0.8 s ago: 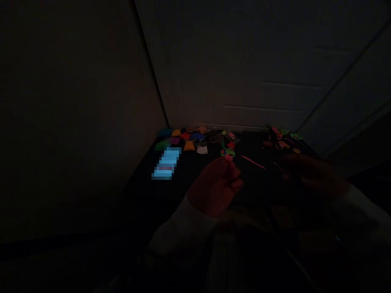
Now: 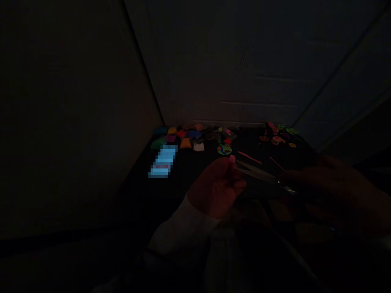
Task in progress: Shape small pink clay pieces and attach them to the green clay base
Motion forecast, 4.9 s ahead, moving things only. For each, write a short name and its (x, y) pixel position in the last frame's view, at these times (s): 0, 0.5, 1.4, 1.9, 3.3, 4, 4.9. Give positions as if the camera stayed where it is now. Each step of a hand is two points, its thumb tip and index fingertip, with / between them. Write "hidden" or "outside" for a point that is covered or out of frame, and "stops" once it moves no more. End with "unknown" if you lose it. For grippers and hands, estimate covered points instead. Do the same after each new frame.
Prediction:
metal scissors: (277, 181) (275, 182) (274, 183) (274, 183) (274, 174) (248, 163) (232, 140)
small pink clay piece: (232, 159) (234, 162) (235, 163) (235, 164) (231, 167) (225, 161) (219, 154)
left hand: (224, 162)/(225, 161) (227, 164)/(226, 164) (228, 166)/(230, 165) (229, 166)/(229, 164) (208, 164)/(207, 159) (214, 158)/(211, 159) (210, 155)/(213, 153)
right hand: (301, 199)/(284, 176) (298, 198)/(281, 177) (297, 198)/(278, 179) (296, 200)/(278, 180) (307, 186)/(284, 175) (263, 169)/(257, 165) (249, 152)/(240, 150)

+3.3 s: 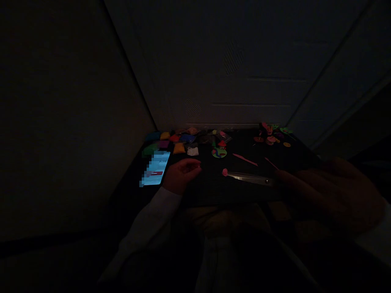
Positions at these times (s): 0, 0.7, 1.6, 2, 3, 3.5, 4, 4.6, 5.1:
metal scissors: (266, 181) (244, 170) (232, 157) (232, 156) (233, 153) (235, 159) (236, 166) (237, 151) (240, 151)
small pink clay piece: (225, 173) (220, 165) (214, 157) (214, 157) (213, 152) (212, 154) (210, 156) (212, 146) (214, 143)
left hand: (202, 170)/(201, 164) (208, 162)/(206, 164) (205, 159)/(208, 157) (205, 160)/(207, 156) (218, 154)/(219, 152) (200, 144)/(213, 138) (198, 138)/(213, 133) (199, 137)/(214, 133) (195, 131)/(213, 127)
right hand: (301, 189)/(278, 179) (259, 172)/(252, 167) (244, 154)/(235, 153) (245, 153)/(235, 151) (247, 150)/(239, 149) unknown

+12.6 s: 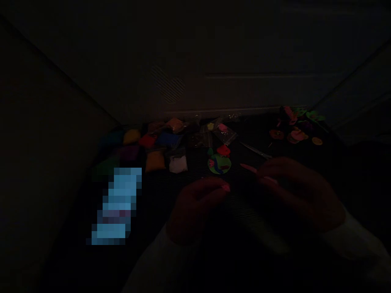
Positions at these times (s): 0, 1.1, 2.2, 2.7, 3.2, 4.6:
small pink clay piece: (225, 188) (234, 195) (221, 168) (219, 166) (218, 168) (243, 185)
decorated green clay base: (219, 164) (219, 164) (219, 164) (220, 163) (220, 165) (247, 174)
left hand: (225, 190)/(226, 187) (233, 203)/(233, 191) (209, 160)/(206, 155) (216, 160)/(212, 153) (219, 162)/(217, 154) (235, 173)/(230, 150)
right hand: (265, 183)/(260, 173) (240, 196)/(238, 195) (230, 172)/(227, 171) (230, 172)/(228, 170) (230, 173)/(228, 171) (256, 195)/(251, 186)

